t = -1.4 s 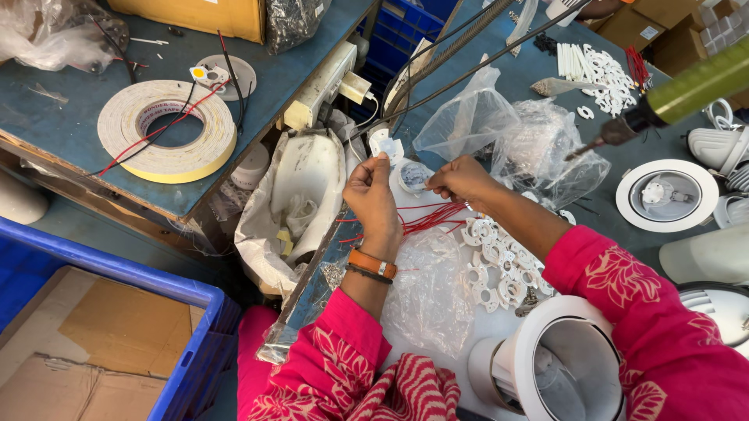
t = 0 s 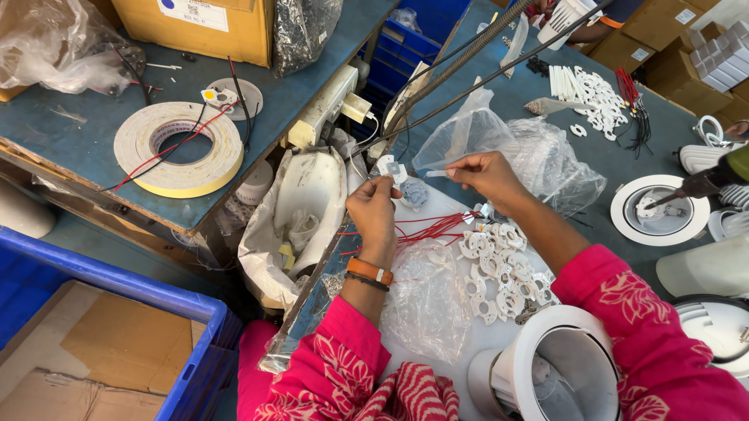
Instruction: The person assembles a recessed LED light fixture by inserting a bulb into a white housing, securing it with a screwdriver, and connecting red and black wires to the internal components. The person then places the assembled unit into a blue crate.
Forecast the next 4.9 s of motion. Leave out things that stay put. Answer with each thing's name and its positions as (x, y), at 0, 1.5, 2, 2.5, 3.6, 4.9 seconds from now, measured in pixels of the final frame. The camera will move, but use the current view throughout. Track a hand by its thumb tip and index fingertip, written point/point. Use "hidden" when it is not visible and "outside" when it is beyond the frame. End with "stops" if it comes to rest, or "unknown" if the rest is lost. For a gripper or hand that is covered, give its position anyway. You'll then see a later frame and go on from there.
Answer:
white LED module with red and black wires: (391, 170) (413, 176) (411, 175) (410, 174) (390, 162) (568, 404)
small paste applicator stick: (440, 173) (425, 173) (426, 166) (428, 168) hidden hidden
left hand: (389, 170)/(396, 174) (408, 177)/(411, 182) (407, 175)/(412, 181) (406, 177)/(412, 180) (386, 168)/(390, 170) (549, 404)/(553, 393)
right hand: (443, 172)/(440, 167) (440, 178)/(432, 170) (447, 170)/(437, 165) (446, 169)/(438, 162) (433, 198)/(430, 195) outside/(578, 383)

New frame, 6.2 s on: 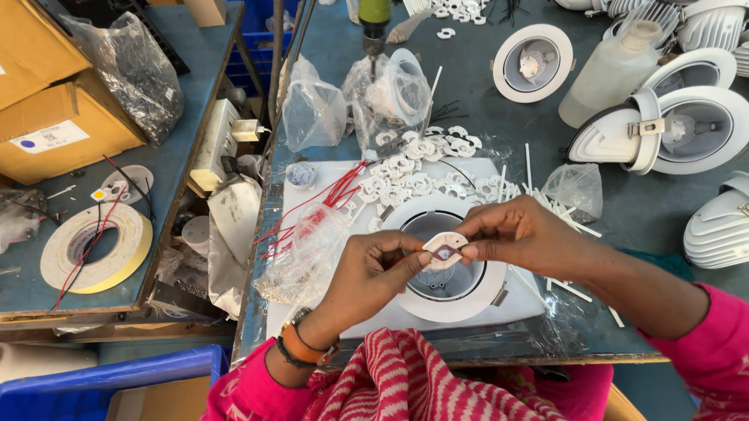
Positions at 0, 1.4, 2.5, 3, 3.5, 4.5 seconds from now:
white LED module with red and black wires: (444, 250) hidden (438, 271) (439, 272) (438, 271) (428, 274)
left hand: (428, 260)/(432, 253) (476, 359)/(424, 292) (479, 373)/(433, 287) (479, 363)/(437, 284) (472, 350)/(436, 288) (443, 350)/(424, 286)
right hand: (468, 252)/(450, 244) (462, 276)/(470, 268) (546, 408)/(534, 410) outside outside (498, 225)/(497, 219)

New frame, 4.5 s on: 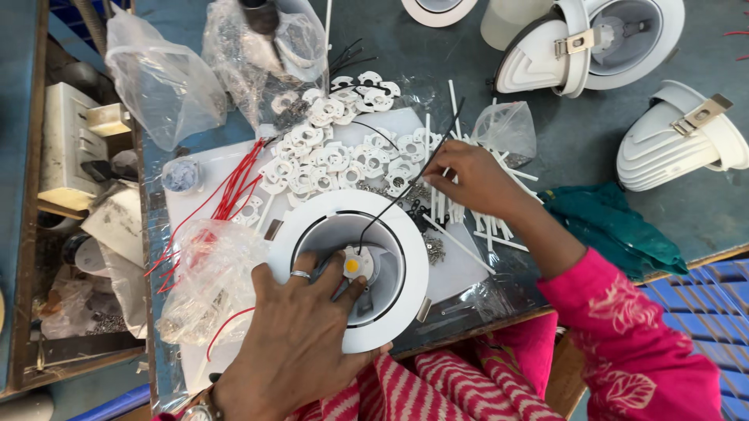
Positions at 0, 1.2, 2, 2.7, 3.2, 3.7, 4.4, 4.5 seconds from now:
white LED module with red and black wires: (357, 265) (382, 251) (368, 260) (379, 249) (386, 241) (391, 241) (385, 247) (386, 249)
green electric screwdriver: (260, 14) (260, 14) (260, 14) (260, 14) (260, 14) (337, 55) (475, 128) (472, 133)
left hand: (384, 348)/(356, 278) (413, 334)/(366, 287) (399, 347)/(365, 288) (417, 340)/(363, 304) (418, 324)/(370, 285) (424, 323)/(375, 288) (420, 333)/(363, 309) (420, 333)/(363, 309)
right hand: (431, 183)/(430, 175) (527, 147)/(526, 147) (382, 251)/(386, 251) (396, 240)/(389, 240) unknown

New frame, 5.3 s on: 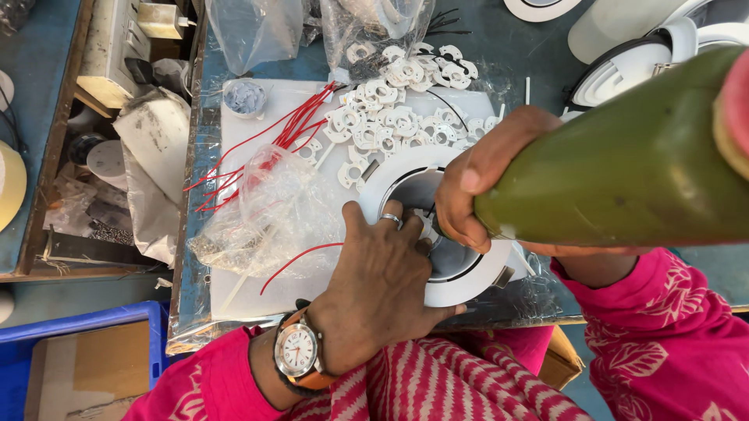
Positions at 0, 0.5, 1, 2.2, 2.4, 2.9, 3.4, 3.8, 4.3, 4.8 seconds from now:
green electric screwdriver: (609, 175) (623, 117) (651, 124) (677, 47) (659, 34) (650, 28) (665, 12) (658, 25) (626, 97) (635, 123)
left hand: (456, 314)/(407, 276) (449, 316)/(406, 260) (433, 305)/(408, 246) (454, 144)/(461, 141) (458, 167)/(462, 167) (448, 171)/(445, 172) (460, 181)/(452, 169) (437, 136)/(437, 132) (404, 275)/(398, 259) (410, 268)/(399, 257)
right hand: (601, 204)/(482, 185) (698, 182)/(531, 124) (742, 94)/(656, 91) outside/(638, 25) outside outside/(605, 14) outside outside outside/(599, 97) outside/(619, 137)

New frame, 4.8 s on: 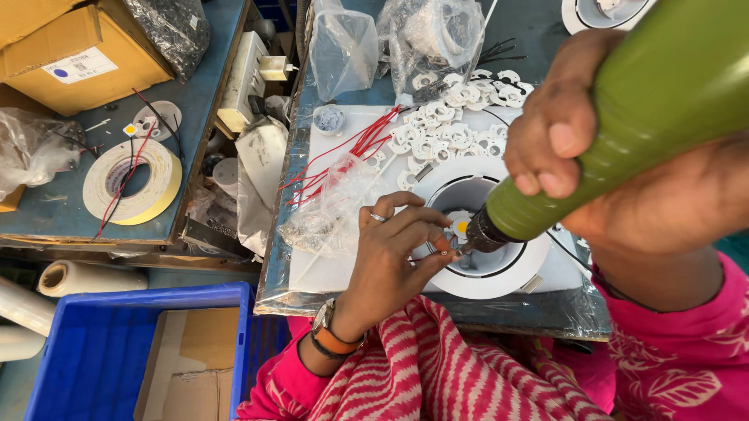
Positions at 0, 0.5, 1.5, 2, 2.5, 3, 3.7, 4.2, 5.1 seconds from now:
green electric screwdriver: (632, 117) (626, 114) (579, 109) (586, 135) (582, 188) (579, 147) (601, 133) (658, 100) outside
left hand: (451, 261)/(441, 248) (461, 258)/(445, 251) (441, 235)/(443, 222) (440, 207)/(443, 160) (445, 204)/(442, 161) (451, 208)/(443, 165) (447, 211)/(445, 166) (447, 205)/(454, 186) (442, 235)/(435, 238)
right hand: outside/(615, 129) outside/(604, 102) (598, 175)/(502, 100) (579, 213)/(492, 140) (571, 266)/(480, 173) (575, 224)/(484, 148) (599, 215)/(499, 139) outside/(592, 88) outside/(712, 122)

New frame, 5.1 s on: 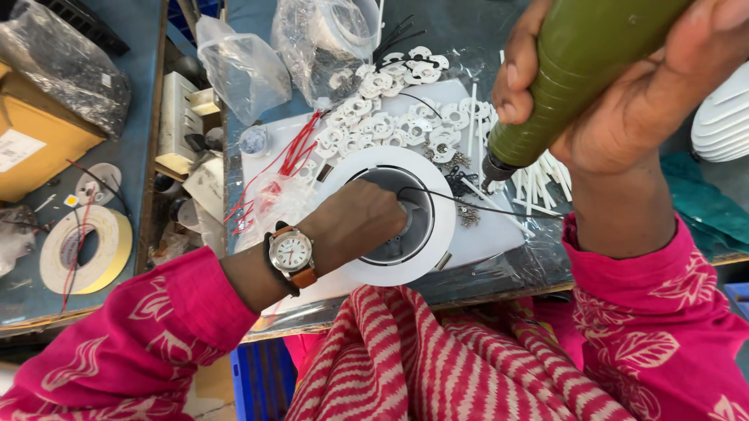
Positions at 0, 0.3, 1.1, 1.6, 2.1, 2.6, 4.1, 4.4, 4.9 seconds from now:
white LED module with red and black wires: (400, 219) (400, 217) (394, 216) (393, 218) (385, 211) stops
green electric screwdriver: (579, 64) (566, 66) (568, 37) (512, 1) outside outside outside (541, 7) (447, 60)
left hand: (381, 224)/(376, 229) (381, 221)/(375, 225) (372, 225)/(368, 230) (367, 236)/(365, 237) (413, 144)/(409, 144) (435, 183)/(436, 173) (438, 197)/(444, 198) (316, 110)/(321, 114) (384, 230)/(374, 224)
right hand: (714, 28)/(553, 62) (698, 32)/(536, 57) (652, 35)/outside (588, 13)/outside outside outside outside/(475, 22) outside (562, 94)/outside

